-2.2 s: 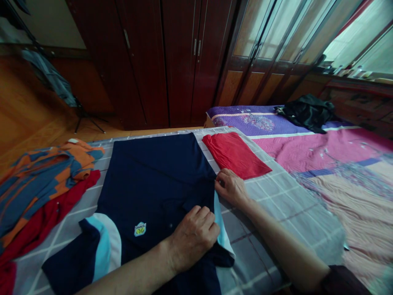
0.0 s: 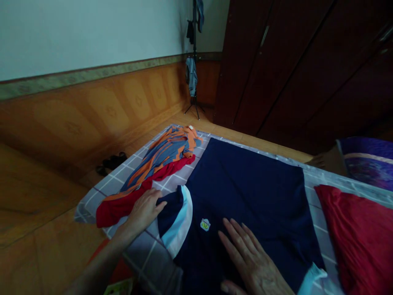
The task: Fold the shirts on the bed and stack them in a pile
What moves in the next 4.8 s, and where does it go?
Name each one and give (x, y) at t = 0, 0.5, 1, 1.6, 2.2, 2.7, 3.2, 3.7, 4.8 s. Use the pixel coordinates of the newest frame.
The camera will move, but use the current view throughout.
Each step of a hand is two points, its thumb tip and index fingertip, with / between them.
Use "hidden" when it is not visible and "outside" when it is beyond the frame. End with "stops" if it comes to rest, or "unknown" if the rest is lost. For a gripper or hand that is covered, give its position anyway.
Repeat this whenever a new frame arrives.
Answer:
navy shirt with light blue and white trim: (241, 217) (244, 216) (249, 217) (246, 220) (246, 223) (245, 222) (245, 221) (245, 222) (239, 225)
left hand: (164, 201)/(162, 200) (163, 201)/(156, 202) (187, 197)/(188, 195) (169, 248)/(178, 231) (185, 249)/(195, 243) (190, 251)/(196, 255) (188, 208)/(195, 203) (191, 188)/(195, 185) (246, 279)/(265, 275)
right hand: (227, 283)/(221, 238) (188, 260)/(182, 223) (215, 210)/(217, 196) (203, 189)/(202, 191) (208, 195)/(209, 197) (217, 205)/(213, 195) (221, 212)/(216, 193) (220, 216)/(212, 203) (317, 268)/(311, 260)

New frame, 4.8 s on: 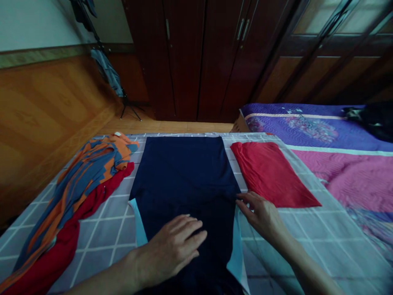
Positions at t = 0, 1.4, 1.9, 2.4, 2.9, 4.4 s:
navy shirt with light blue and white trim: (185, 205) (185, 217) (184, 218) (185, 202) (187, 192) (189, 185)
left hand: (195, 246)/(206, 232) outside (164, 260)/(170, 245) (146, 156)/(145, 151) (152, 140)/(148, 141) (167, 143)/(164, 136)
right hand: (237, 200)/(235, 196) (239, 294)/outside (233, 245)/(227, 227) (226, 157)/(226, 154) (222, 139)/(225, 141) (205, 147)/(208, 137)

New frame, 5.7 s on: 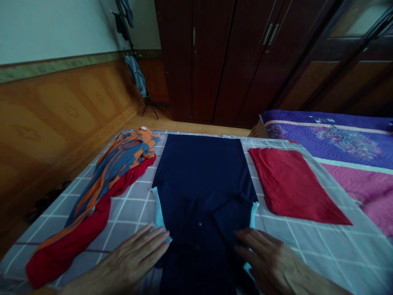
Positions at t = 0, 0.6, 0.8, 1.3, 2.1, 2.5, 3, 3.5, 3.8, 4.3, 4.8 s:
navy shirt with light blue and white trim: (203, 203) (203, 203) (203, 202) (205, 171) (204, 161) (202, 188) stops
left hand: (135, 265)/(170, 247) (153, 252)/(177, 252) (156, 250)/(173, 254) (180, 158)/(180, 160) (169, 170)/(167, 165) (156, 193)/(159, 186) (180, 161)/(179, 167) (184, 163)/(183, 168) (175, 159)/(172, 163) (179, 157)/(176, 162) (185, 158)/(182, 162)
right hand: (259, 263)/(234, 251) (244, 273)/(228, 267) (246, 263)/(238, 274) (232, 169)/(230, 170) (246, 177)/(253, 186) (255, 201)/(263, 210) (233, 171)/(236, 171) (233, 165)/(233, 165) (234, 169)/(234, 167) (233, 168)/(232, 169) (234, 167)/(228, 164)

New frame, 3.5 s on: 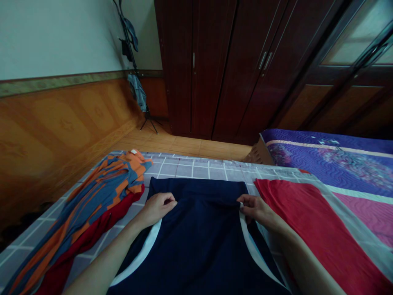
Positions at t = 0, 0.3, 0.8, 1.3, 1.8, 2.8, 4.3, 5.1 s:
left hand: (176, 201)/(173, 207) (165, 193)/(161, 198) (170, 193)/(166, 198) (176, 196)/(172, 200) (179, 198)/(183, 188) (167, 199)/(163, 203) (127, 278)/(130, 252) (184, 275)/(191, 252)
right hand: (236, 209)/(237, 206) (238, 211)/(237, 207) (237, 210)/(236, 209) (237, 208)/(230, 202) (238, 207)/(229, 200) (239, 203)/(240, 208) outside (231, 291)/(221, 266)

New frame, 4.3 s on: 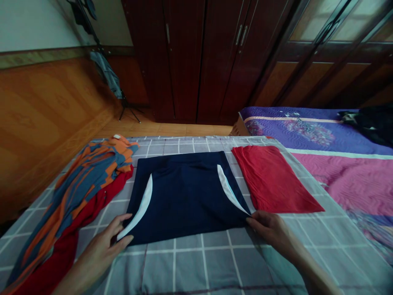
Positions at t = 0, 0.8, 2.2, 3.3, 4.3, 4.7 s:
left hand: (133, 232)/(132, 217) (179, 217)/(183, 203) (184, 193)/(186, 174) (157, 168)/(159, 172) (171, 164)/(170, 167) (169, 166)/(163, 167)
right hand: (247, 217)/(251, 227) (214, 219)/(207, 208) (199, 193)/(199, 174) (209, 184)/(212, 169) stops

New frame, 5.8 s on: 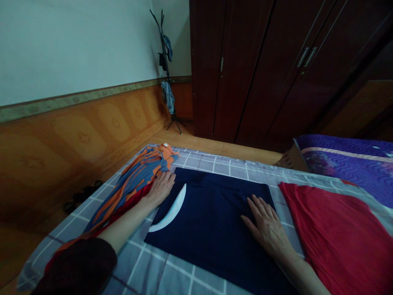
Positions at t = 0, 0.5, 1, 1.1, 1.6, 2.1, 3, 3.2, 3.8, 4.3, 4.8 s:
navy shirt with light blue and white trim: (214, 223) (217, 223) (220, 223) (219, 223) (217, 222) (217, 221) (188, 213) (181, 209) (183, 212) (184, 211) (185, 209)
left hand: (175, 182)/(178, 177) (192, 210)/(196, 192) (198, 224)/(203, 202) (207, 244)/(217, 219) (192, 245)/(203, 220) (188, 236)/(196, 214) (166, 187)/(175, 186) (165, 188)/(171, 185) (173, 199)/(179, 184) (172, 192)/(176, 171) (175, 188)/(177, 168)
right hand: (242, 216)/(247, 199) (247, 212)/(252, 196) (252, 214)/(260, 197) (236, 227)/(240, 204) (279, 267)/(283, 243) (279, 257)/(291, 265) (190, 200)/(192, 183) (168, 213)/(166, 200) (165, 251)/(162, 217) (172, 242)/(166, 235) (171, 239)/(166, 236)

